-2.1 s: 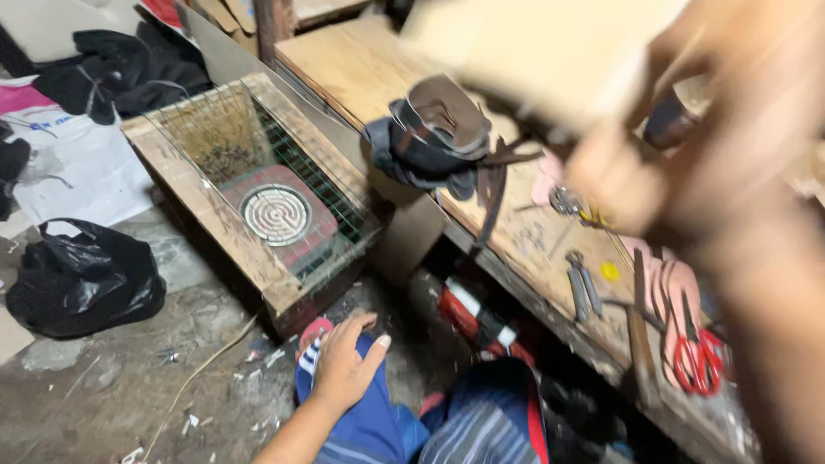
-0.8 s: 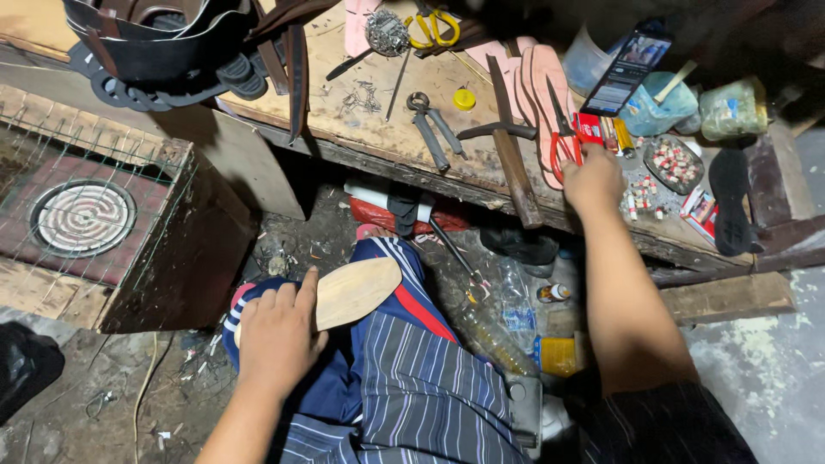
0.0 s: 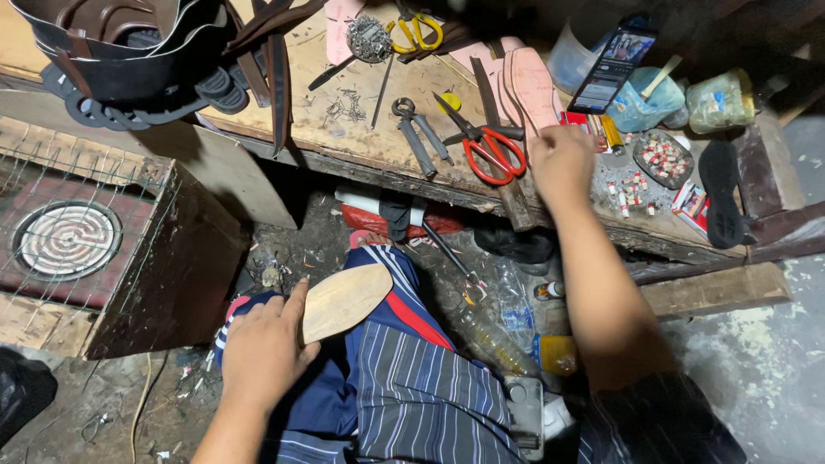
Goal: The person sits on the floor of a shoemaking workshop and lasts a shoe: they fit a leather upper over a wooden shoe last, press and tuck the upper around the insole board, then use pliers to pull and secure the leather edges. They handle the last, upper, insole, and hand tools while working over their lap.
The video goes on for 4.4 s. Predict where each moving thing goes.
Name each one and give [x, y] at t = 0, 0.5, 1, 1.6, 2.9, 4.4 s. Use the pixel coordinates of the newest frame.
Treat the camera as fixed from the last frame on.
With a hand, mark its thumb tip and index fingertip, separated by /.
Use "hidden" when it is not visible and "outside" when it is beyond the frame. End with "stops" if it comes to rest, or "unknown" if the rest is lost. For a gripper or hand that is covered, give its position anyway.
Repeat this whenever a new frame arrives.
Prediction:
wooden shoe last: [329, 307] [328, 305] [327, 307] [324, 312] [188, 380] [245, 330]
pink insole board: [532, 93] [544, 75] [495, 107] stops
pink insole board: hidden [518, 85] [530, 97] [547, 100] [261, 343] [257, 352]
left hand: [313, 349]/[303, 275] [315, 348]/[304, 275] [313, 347]/[301, 275] [306, 351]/[292, 286] [231, 397]/[214, 340] [188, 398]/[194, 359]
right hand: [532, 145]/[539, 138] [538, 143]/[560, 134] [536, 145]/[562, 138] [558, 141]/[566, 146] [231, 396]/[204, 349] [346, 318]/[343, 291]

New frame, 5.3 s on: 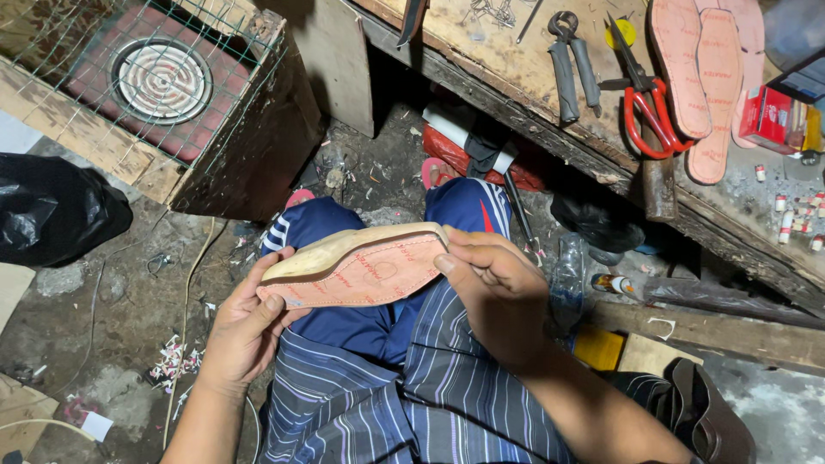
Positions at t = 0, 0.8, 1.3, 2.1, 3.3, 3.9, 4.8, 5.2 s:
wooden shoe last: [346, 247] [363, 264] [351, 261] [381, 212] [378, 195] [376, 201] [360, 223] [358, 223]
pink insole board: [361, 273] [396, 237] [378, 234] [387, 235] [389, 215] [386, 223] [371, 241] [371, 243]
small nail: hidden hidden hidden hidden hidden outside [271, 259] hidden
left hand: [278, 294]/[282, 253] [336, 239]/[335, 221] [336, 268]/[325, 218] [350, 270]/[340, 219] [342, 252]/[334, 203] [339, 262]/[329, 211] [312, 284]/[304, 231] [308, 279]/[303, 228]
right hand: [444, 265]/[449, 250] [386, 276]/[385, 219] [365, 270]/[357, 225] [390, 233]/[385, 186] outside outside [283, 256]/[276, 249] [263, 265]/[258, 258]

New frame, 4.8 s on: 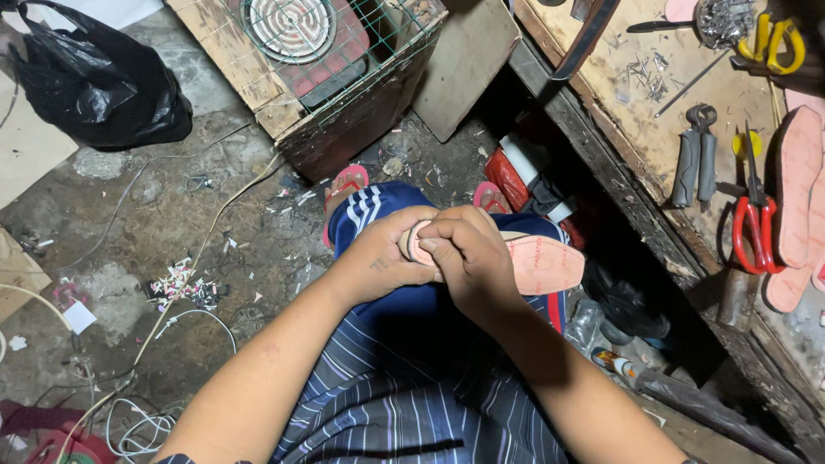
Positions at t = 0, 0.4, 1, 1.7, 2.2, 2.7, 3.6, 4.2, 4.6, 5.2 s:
wooden shoe last: [505, 237] [505, 236] [519, 243] [511, 241] [518, 240] [521, 239] [482, 277] [456, 263] [491, 286] [555, 294]
red-handled scissors: [754, 213] [754, 213] [754, 213] [758, 196] [823, 206] [811, 224] stops
pink insole board: [509, 258] [511, 260] [527, 266] [513, 263] [516, 263] [520, 261] [525, 264] [518, 262] [512, 263] [562, 267]
wooden-handled hammer: [740, 286] [740, 286] [740, 286] [740, 286] [740, 286] [780, 244] [504, 274] [469, 270] [529, 260] [783, 249]
small nail: [419, 241] hidden hidden [432, 238] [437, 235] [440, 235] [435, 237] hidden hidden hidden
left hand: [437, 276]/[442, 223] [435, 271]/[444, 220] [441, 276]/[453, 227] [457, 281]/[464, 228] [458, 279]/[466, 224] [461, 278]/[470, 226] [457, 279]/[467, 227] [447, 274]/[458, 223] [455, 279]/[461, 227] [544, 293]/[566, 240]
right hand: [430, 242]/[429, 233] [418, 245]/[421, 238] [431, 246]/[429, 245] [745, 227]/[792, 213] outside [740, 276]/[804, 267] [513, 330]/[523, 296] [479, 326]/[493, 301] [532, 313]/[542, 283] [780, 292]/outside

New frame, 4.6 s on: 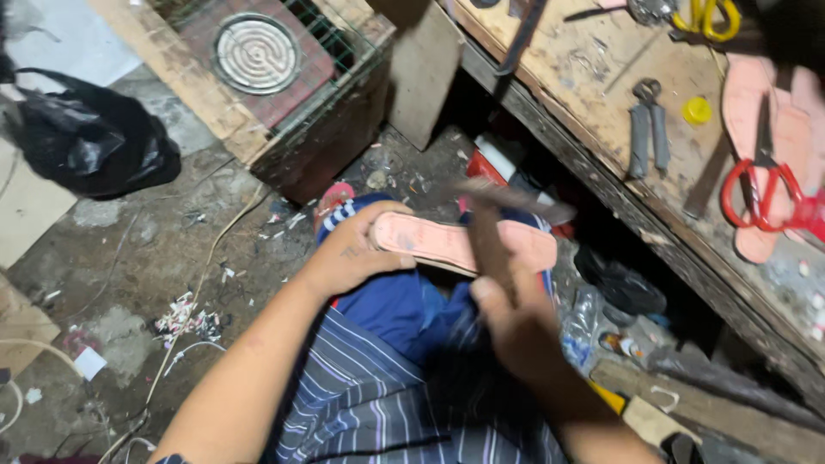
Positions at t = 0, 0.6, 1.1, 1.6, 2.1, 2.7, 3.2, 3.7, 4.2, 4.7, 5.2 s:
wooden shoe last: [445, 267] [509, 268] [506, 242] [436, 292] [385, 312] [403, 319] [485, 291] [472, 259] [476, 242] [470, 229] [472, 232]
pink insole board: [462, 242] [511, 241] [452, 158] [380, 213] [393, 220] [421, 245] [480, 261] [474, 250] [480, 240] [477, 228] [477, 231]
wooden-handled hammer: [490, 242] [726, 202] [721, 214] stops
left hand: [409, 264]/[412, 216] [499, 269]/[511, 216] [519, 271]/[525, 218] [429, 291]/[446, 212] [391, 282]/[437, 231] [406, 299]/[448, 247] [476, 313]/[467, 260] [520, 297]/[538, 256] [523, 286]/[538, 250] [519, 271]/[535, 237] [519, 278]/[532, 241]
right hand: [484, 286]/[494, 258] [726, 240]/[781, 222] [498, 362]/[532, 272] [452, 372]/[489, 296] [449, 348]/[466, 262] [441, 283]/[433, 249] [561, 311]/[556, 276] [549, 286]/[549, 264] [585, 217]/[583, 201] [614, 71]/[621, 56] [596, 155]/[597, 150]

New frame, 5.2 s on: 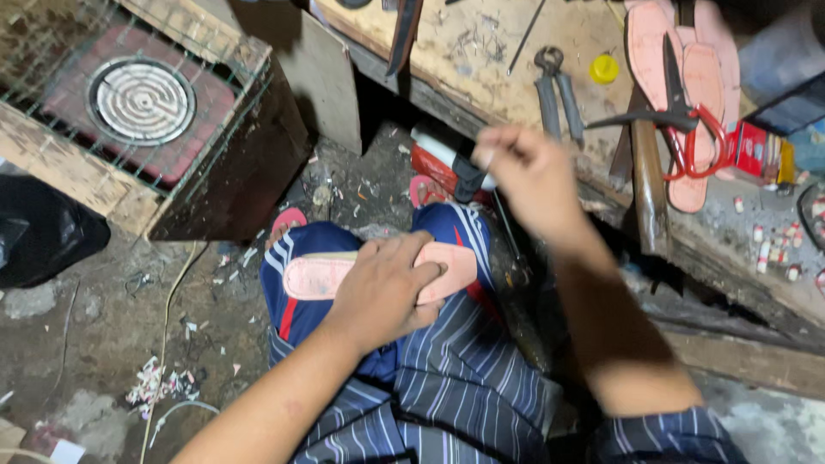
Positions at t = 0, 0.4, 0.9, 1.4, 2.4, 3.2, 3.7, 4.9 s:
wooden shoe last: [374, 275] [387, 302] [386, 308] [397, 298] [401, 302] [397, 298] [400, 303] [390, 310]
pink insole board: [379, 272] [387, 293] [386, 297] [396, 291] [398, 293] [396, 290] [398, 295] [388, 280]
wooden-handled hammer: [648, 174] [648, 174] [648, 174] [648, 174] [656, 162] [510, 305] [506, 305] [654, 186]
small nail: [489, 157] [458, 279] [457, 284] [468, 282] hidden hidden hidden hidden
left hand: [433, 312]/[438, 270] [452, 313]/[448, 291] [453, 311]/[449, 291] [463, 289]/[462, 282] [464, 294]/[461, 290] [460, 293]/[457, 291] [461, 324]/[460, 280] [425, 315]/[446, 266]
right hand: [490, 157]/[491, 152] [468, 288]/[466, 278] [468, 292]/[466, 282] [480, 298]/[482, 270] [646, 220]/[678, 195] [521, 361]/[522, 323] [519, 358]/[519, 327] [652, 254]/[695, 233]

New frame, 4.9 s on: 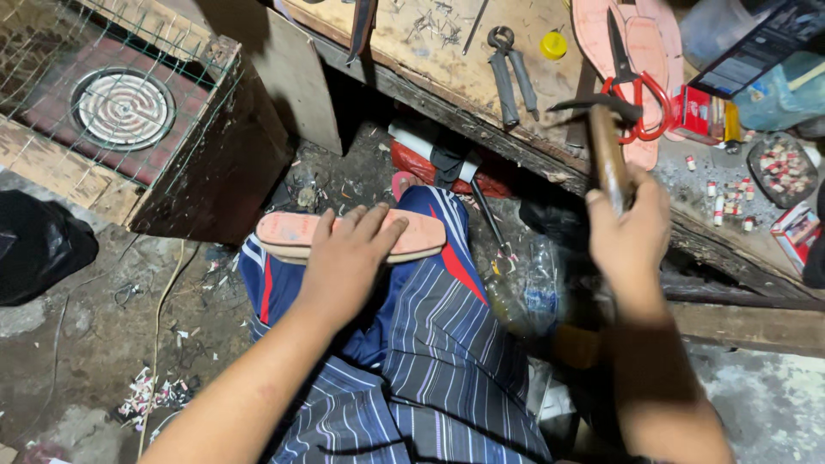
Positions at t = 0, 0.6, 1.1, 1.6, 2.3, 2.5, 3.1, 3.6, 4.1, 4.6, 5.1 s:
wooden shoe last: [351, 253] [313, 283] [371, 291] [275, 199] outside outside outside stops
pink insole board: [351, 232] [288, 176] [399, 195] hidden hidden hidden hidden hidden hidden hidden hidden
wooden-handled hammer: [607, 148] [622, 138] stops
black and brown leather upper: hidden hidden hidden hidden hidden hidden outside outside outside [279, 102] outside
left hand: [389, 265]/[404, 214] [283, 284]/[321, 218] [338, 316]/[348, 264] [251, 271]/[267, 242] outside/[8, 63] [2, 34]/[29, 65] outside outside [48, 58]/[55, 23] [246, 190]/[236, 169] outside
right hand: [597, 197]/[633, 172] [405, 313]/[396, 262] [411, 224]/[410, 206] [415, 215]/[426, 199] [399, 190]/[405, 189] [401, 189]/[408, 188] [416, 180]/[425, 182] [423, 168]/[431, 172] [418, 185]/[427, 187] [407, 194]/[417, 196] [419, 171]/[427, 173]

